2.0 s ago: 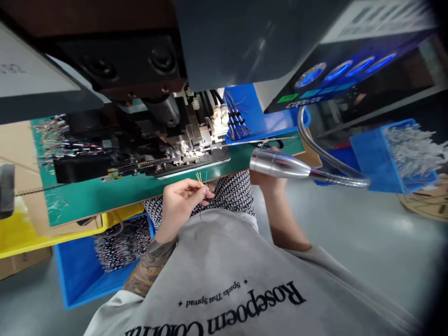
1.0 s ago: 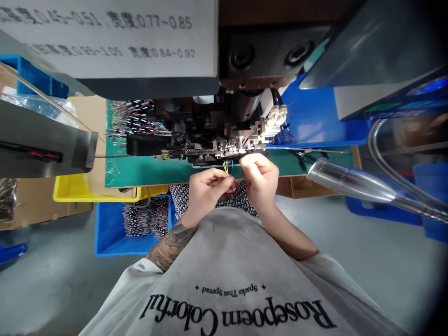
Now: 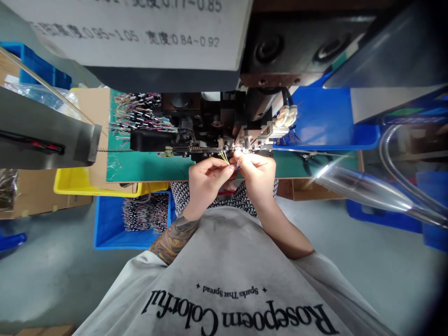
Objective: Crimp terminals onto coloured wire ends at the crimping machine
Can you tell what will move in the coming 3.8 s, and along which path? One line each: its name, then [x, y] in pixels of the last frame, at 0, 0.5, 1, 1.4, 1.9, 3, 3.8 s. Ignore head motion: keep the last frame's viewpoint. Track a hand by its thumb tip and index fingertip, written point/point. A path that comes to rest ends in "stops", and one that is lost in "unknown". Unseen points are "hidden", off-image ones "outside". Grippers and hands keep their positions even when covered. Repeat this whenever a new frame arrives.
coloured wire harness: [232, 166] [232, 163] [233, 165] [233, 163] [234, 165] [232, 171] [224, 190]
left hand: [234, 166]/[230, 169] [239, 168]/[235, 172] [235, 165]/[232, 169] [240, 168]/[235, 171] [236, 166]/[232, 169] [237, 177]/[232, 171] [225, 165]/[223, 169]
right hand: [235, 153]/[237, 172] [235, 158]/[234, 172] [238, 153]/[238, 170] [237, 155]/[236, 170] [238, 153]/[234, 166] [238, 173]/[233, 167] [226, 203]/[222, 204]

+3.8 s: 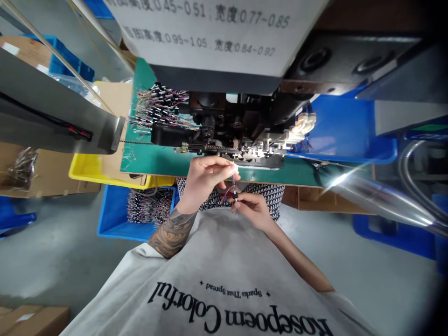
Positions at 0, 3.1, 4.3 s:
left hand: [238, 166]/[235, 169] [191, 175]/[196, 173] [250, 182]/[246, 182]

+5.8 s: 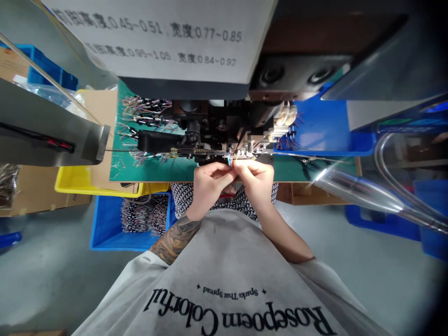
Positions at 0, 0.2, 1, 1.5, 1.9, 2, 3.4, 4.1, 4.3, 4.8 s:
right hand: [236, 161]/[231, 169] [239, 158]/[234, 170] [240, 157]/[239, 174] [235, 163]/[230, 166] [240, 156]/[234, 170] [239, 156]/[234, 169] [240, 157]/[235, 170] [239, 157]/[233, 166] [235, 163]/[231, 165] [242, 158]/[238, 171]

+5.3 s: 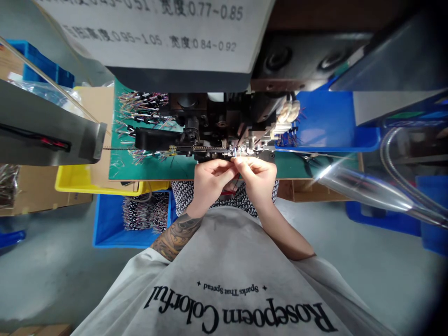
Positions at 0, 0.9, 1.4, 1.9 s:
right hand: [237, 159]/[232, 162] [241, 155]/[244, 174] [238, 156]/[238, 171] [241, 153]/[236, 165]

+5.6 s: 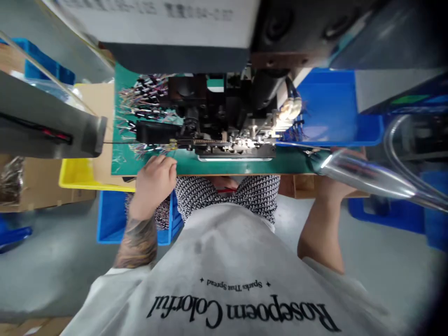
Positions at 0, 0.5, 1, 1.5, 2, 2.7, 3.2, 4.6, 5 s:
coloured wire harness: hidden [160, 149] [165, 167] [167, 163] [227, 176] [239, 181] [236, 161] [234, 155] [237, 158]
left hand: [176, 166]/[178, 166] [159, 150]/[156, 148] [159, 168]/[162, 158] [154, 165]/[164, 158] [231, 181]/[224, 180] [241, 191]/[238, 186] [246, 165]/[243, 166] [238, 158]/[235, 162] [242, 162]/[236, 164]

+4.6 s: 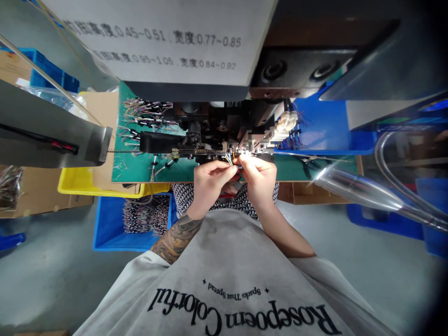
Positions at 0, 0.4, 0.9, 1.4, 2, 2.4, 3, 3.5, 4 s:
right hand: [240, 155]/[233, 166] [242, 158]/[237, 170] [240, 158]/[234, 169] [242, 156]/[242, 175] [239, 157]/[241, 176] [237, 158]/[232, 168] [237, 156]/[237, 173] [236, 156]/[232, 168] [239, 157]/[235, 169]

